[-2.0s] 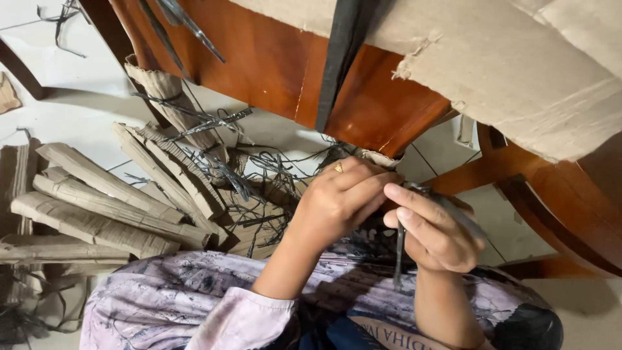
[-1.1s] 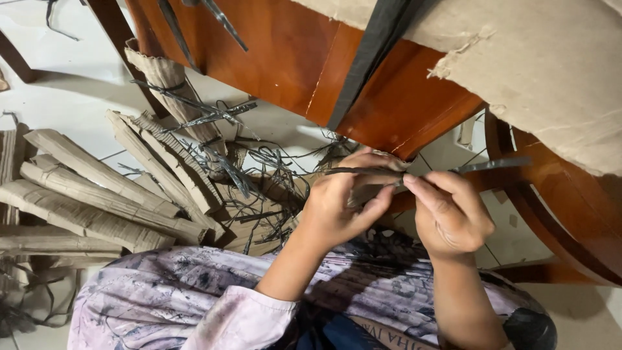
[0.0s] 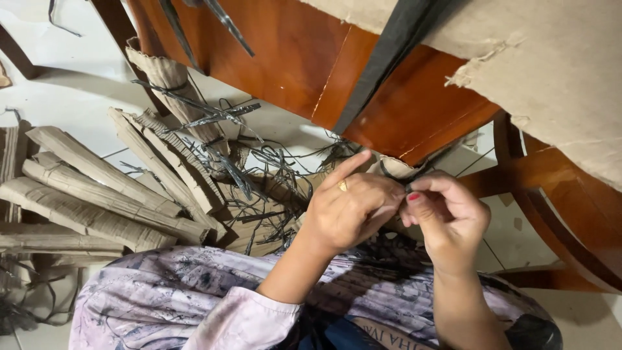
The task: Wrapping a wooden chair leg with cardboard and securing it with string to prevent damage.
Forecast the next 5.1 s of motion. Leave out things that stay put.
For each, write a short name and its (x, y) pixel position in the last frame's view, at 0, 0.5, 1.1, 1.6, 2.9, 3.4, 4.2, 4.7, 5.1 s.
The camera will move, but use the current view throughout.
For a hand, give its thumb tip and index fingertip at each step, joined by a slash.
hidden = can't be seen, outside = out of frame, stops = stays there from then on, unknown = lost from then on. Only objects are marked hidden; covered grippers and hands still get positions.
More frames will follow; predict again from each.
black plastic string: (408, 183) (419, 169) (400, 179) stops
black plastic string: hidden hidden (250, 218) (248, 214) (375, 229) (392, 191) (366, 187) (317, 194) (360, 231)
left hand: (403, 203)/(400, 195) (384, 190)/(379, 197) (293, 265)/(280, 237) (282, 266)/(275, 264) (330, 236)/(317, 198) (367, 207)/(351, 177) (358, 172)/(361, 175) (338, 192)/(338, 192) (355, 226)/(357, 228)
right hand: (412, 191)/(413, 189) (432, 164)/(431, 172) (299, 270)/(294, 256) (257, 219)/(260, 207) (399, 238)/(396, 235) (402, 197)/(404, 190) (366, 198)/(375, 182) (363, 196)/(379, 186) (366, 188)/(377, 194)

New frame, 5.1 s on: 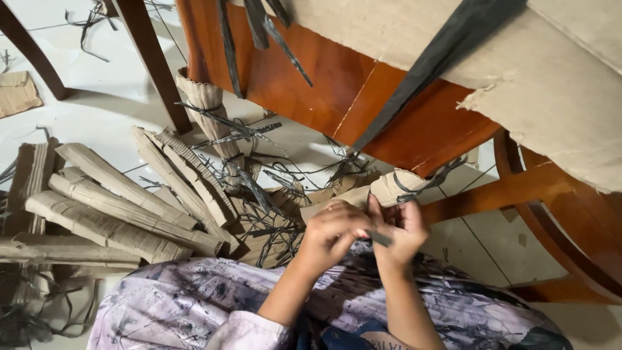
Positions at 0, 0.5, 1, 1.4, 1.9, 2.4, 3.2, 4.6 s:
black plastic string: (374, 234) (421, 257) (418, 231) (396, 219) (391, 216) (383, 205) (378, 208) (365, 211)
left hand: (371, 228)/(372, 231) (416, 253)/(416, 243) (391, 217)/(397, 211) (387, 213)/(396, 208) (391, 212)/(391, 210) (377, 196)/(367, 196) (373, 211)/(378, 215) (389, 207)/(387, 206)
right hand: (376, 198)/(387, 203) (392, 218)/(410, 208) (412, 225)/(419, 226) (396, 230)/(392, 229) (399, 215)/(402, 208) (398, 207)/(384, 212) (392, 218)/(388, 213) (406, 199)/(407, 201)

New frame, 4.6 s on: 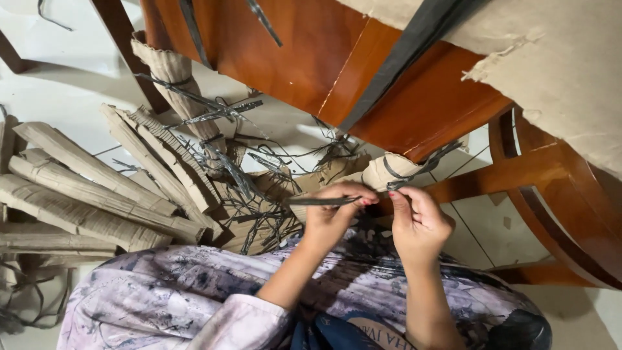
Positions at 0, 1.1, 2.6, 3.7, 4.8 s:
black plastic string: (355, 199) (375, 194) (386, 194) (374, 189) (374, 189)
black plastic string: hidden hidden hidden (251, 214) (405, 222)
left hand: (380, 198)/(378, 197) (369, 194)/(358, 180) (357, 192)/(335, 184) (271, 276)/(269, 261) (277, 237)/(291, 225)
right hand: (398, 189)/(399, 191) (376, 197)/(373, 201) (390, 196)/(393, 209) (257, 206)/(259, 201) (403, 226)/(403, 226)

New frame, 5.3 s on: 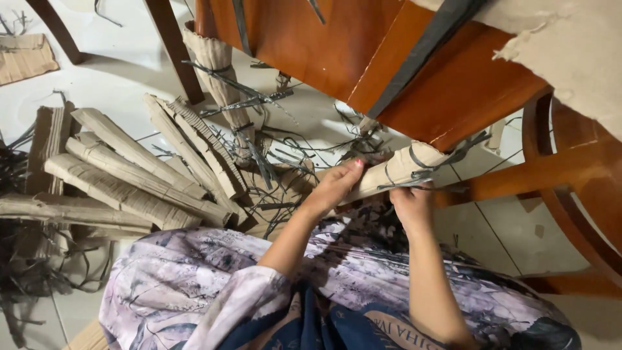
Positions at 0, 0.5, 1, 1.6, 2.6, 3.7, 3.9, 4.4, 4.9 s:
black plastic string: (389, 191) (340, 180) (365, 194) (368, 208) (360, 191) (360, 204) (356, 197) (370, 183) (374, 191)
left hand: (364, 168)/(359, 193) (363, 193)/(361, 192) (371, 204)/(376, 196) (363, 200)/(365, 202) (354, 178)/(353, 170) (360, 218)/(357, 231) (346, 189)/(347, 208) (327, 154)/(338, 166) (364, 176)/(369, 181)
right hand: (398, 192)/(394, 182) (395, 188)/(394, 184) (369, 217)/(372, 212) (362, 198)/(362, 199) (365, 203)/(363, 198) (361, 210)/(359, 212) (362, 211)/(361, 206) (399, 205)/(393, 203) (387, 211)/(382, 208)

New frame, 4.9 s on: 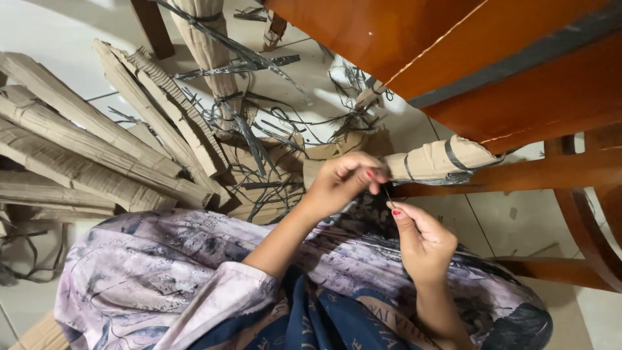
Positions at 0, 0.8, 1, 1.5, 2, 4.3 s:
black plastic string: (385, 187) (362, 174) (364, 176) (373, 176) (373, 174) (378, 178)
left hand: (378, 170)/(381, 176) (376, 178)/(378, 180) (374, 179)/(374, 180) (377, 167)/(376, 167) (366, 178)/(351, 129) (407, 286)/(408, 283)
right hand: (395, 209)/(390, 205) (365, 191)/(370, 182) (372, 185)/(372, 186) (369, 187)/(370, 187) (378, 183)/(375, 183) (272, 189)/(273, 184)

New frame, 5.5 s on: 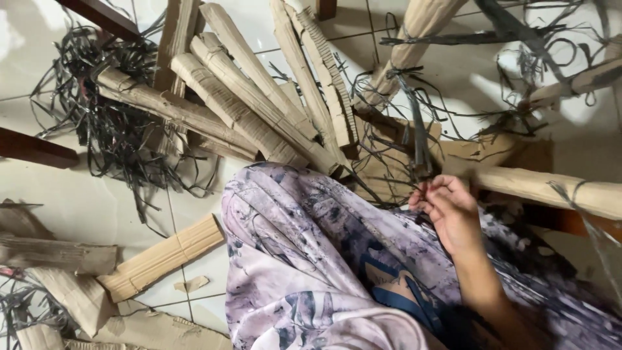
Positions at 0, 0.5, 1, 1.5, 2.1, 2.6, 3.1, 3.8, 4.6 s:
black plastic string: (413, 197) (463, 224) (517, 208) (475, 184) (491, 219) (497, 220) (513, 212) (518, 199) (497, 201)
right hand: (430, 192)/(434, 182) (484, 227)/(475, 224) (556, 203)/(563, 195) (533, 199)/(520, 209) (499, 226)/(499, 225) (492, 228)/(492, 229) (512, 214)/(514, 216) (516, 204)/(510, 205) (501, 212)/(511, 202)

